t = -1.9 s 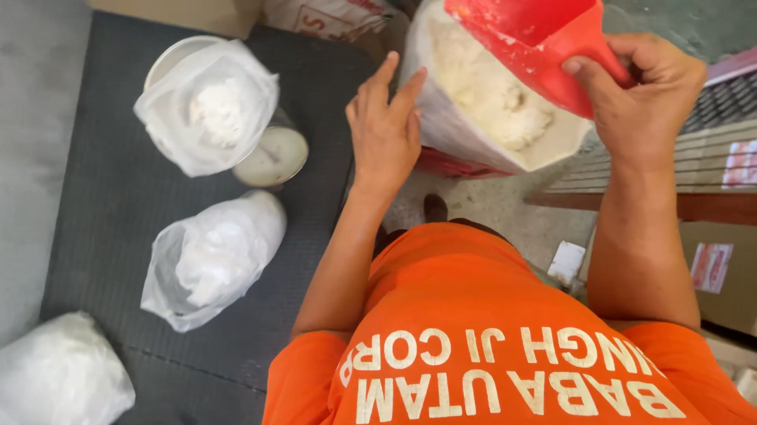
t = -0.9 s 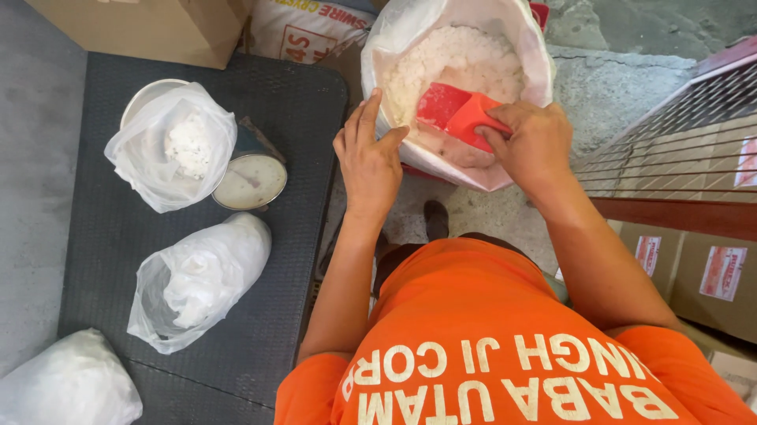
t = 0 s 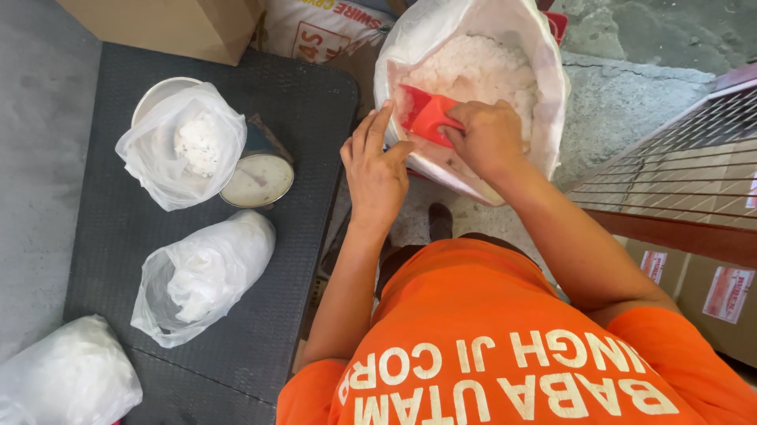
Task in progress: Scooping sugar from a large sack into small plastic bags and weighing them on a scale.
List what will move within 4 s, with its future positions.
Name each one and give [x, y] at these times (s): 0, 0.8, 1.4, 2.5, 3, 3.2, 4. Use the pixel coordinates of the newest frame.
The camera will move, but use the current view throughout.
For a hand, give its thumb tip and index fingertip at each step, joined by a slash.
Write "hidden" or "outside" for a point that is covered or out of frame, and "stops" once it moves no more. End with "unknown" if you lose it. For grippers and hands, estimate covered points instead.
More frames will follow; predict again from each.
red plastic scoop: [431, 116] [432, 102] [462, 118] [240, 137] [176, 131] [173, 134] [157, 149]
left hand: [401, 152]/[411, 150] [399, 153]/[411, 148] [405, 152]/[412, 145] [174, 200]/[158, 186] [187, 183]/[152, 167] [186, 182]/[148, 166] [182, 192]/[151, 165]
right hand: [442, 132]/[449, 120] [446, 119]/[456, 108] [475, 133]/[490, 116] [272, 139]/[278, 123] [211, 127]/[202, 108] [200, 129]/[192, 114] [177, 141]/[183, 141]

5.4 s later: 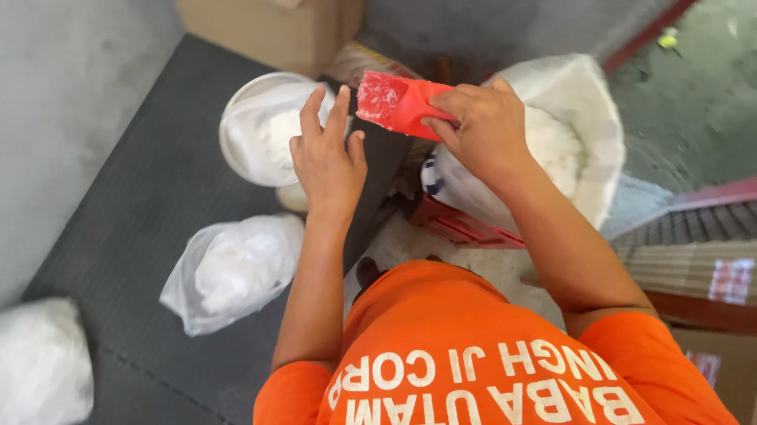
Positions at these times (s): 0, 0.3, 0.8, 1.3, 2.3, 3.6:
red plastic scoop: [403, 104] [563, 106] [582, 155] [540, 134] [528, 131] [377, 107]
left hand: [357, 138]/[343, 91] [477, 129]/[490, 80] [515, 136]/[534, 110] [501, 127]/[501, 114] [499, 122]/[504, 112] [260, 158]/[241, 124]
right hand: [429, 123]/[435, 107] [574, 133]/[595, 124] [585, 172]/[600, 170] [540, 152]/[551, 151] [531, 147]/[542, 147] [415, 120]/[424, 113]

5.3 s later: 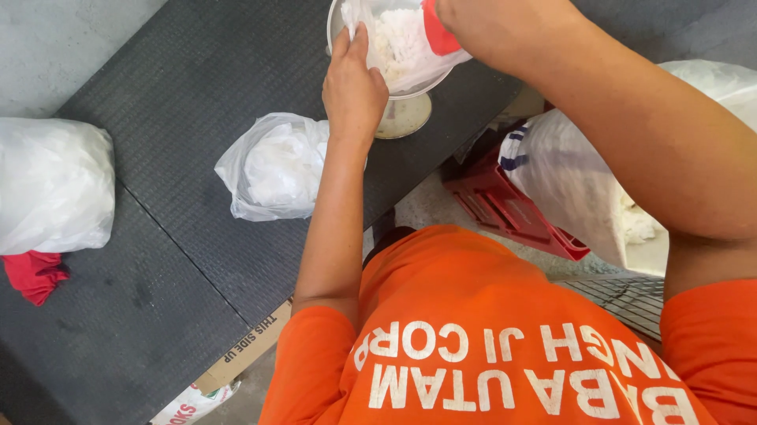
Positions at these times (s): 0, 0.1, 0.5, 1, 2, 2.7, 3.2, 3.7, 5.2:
red plastic scoop: hidden [431, 24] [419, 26] [428, 21] [679, 156] [655, 196] [647, 177] [671, 208] [619, 199]
left hand: [367, 72]/[357, 24] [367, 73]/[358, 25] [373, 72]/[363, 25] [378, 71]/[367, 23] [572, 146]/[607, 102] [590, 180]/[598, 182] [590, 180]/[596, 184] stops

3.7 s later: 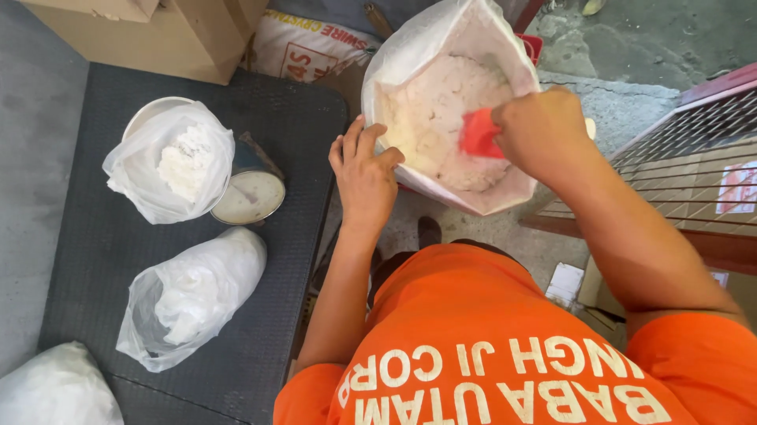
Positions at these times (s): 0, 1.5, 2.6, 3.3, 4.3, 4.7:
red plastic scoop: [480, 132] [447, 147] [453, 142] [415, 120] [171, 158] [160, 154]
left hand: [389, 161]/[398, 161] [391, 163]/[398, 163] [392, 167]/[399, 161] [327, 173]/[327, 164] [176, 196]/[145, 184] [163, 205]/[131, 181]
right hand: [499, 140]/[511, 134] [457, 167]/[467, 158] [475, 158]/[485, 148] [454, 152]/[464, 146] [197, 159]/[195, 141] [183, 137]/[186, 139]

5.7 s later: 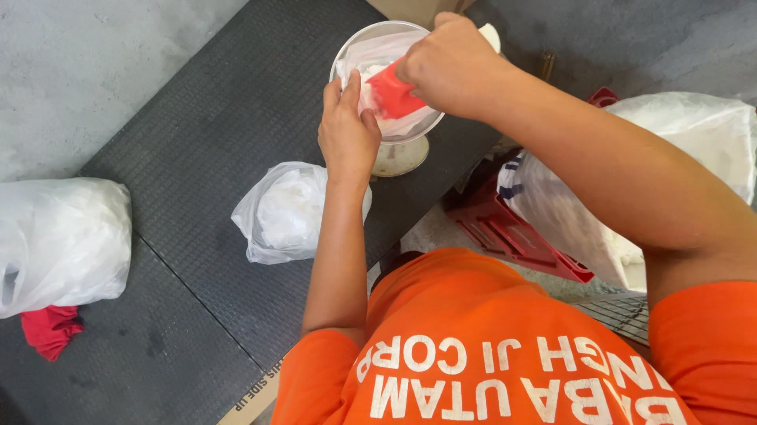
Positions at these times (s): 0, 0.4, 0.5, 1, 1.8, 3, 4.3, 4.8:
red plastic scoop: [394, 90] [418, 89] [420, 82] [468, 82] [681, 208] [629, 222] [581, 131] [444, 79]
left hand: [364, 113]/[352, 71] [370, 115]/[362, 73] [370, 115]/[363, 72] [385, 117]/[369, 65] [571, 205]/[586, 205] [563, 210]/[567, 215] [465, 163]/[472, 154] [359, 116]/[359, 100]
right hand: [420, 92]/[424, 85] [449, 84]/[452, 83] [448, 84]/[454, 84] [496, 108]/[508, 100] [694, 234]/[716, 230] [646, 246]/[656, 241] [613, 157]/[628, 151] [477, 92]/[492, 76]

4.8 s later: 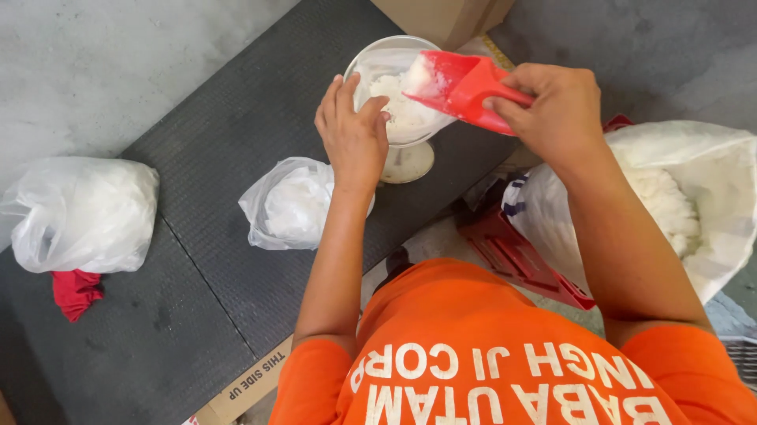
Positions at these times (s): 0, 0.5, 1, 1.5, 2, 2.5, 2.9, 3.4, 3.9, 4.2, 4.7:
red plastic scoop: [462, 87] [417, 85] [409, 79] [419, 72] [479, 82] [629, 155] [709, 214] [617, 241] [602, 230] stops
left hand: [382, 118]/[384, 103] [373, 124]/[370, 94] [367, 120]/[369, 89] [371, 121]/[371, 87] [393, 116]/[387, 80] [551, 174]/[568, 144] [594, 214]/[615, 188] [577, 217]/[609, 184] [573, 214]/[604, 181] stops
right hand: [492, 101]/[507, 87] [441, 89]/[447, 87] [439, 79]/[444, 84] [447, 79]/[451, 82] [509, 99]/[522, 90] [656, 180]/[670, 178] [730, 246]/[746, 250] [627, 260]/[641, 256] [607, 251]/[616, 246] [608, 254]/[619, 247] [614, 250]/[626, 246]

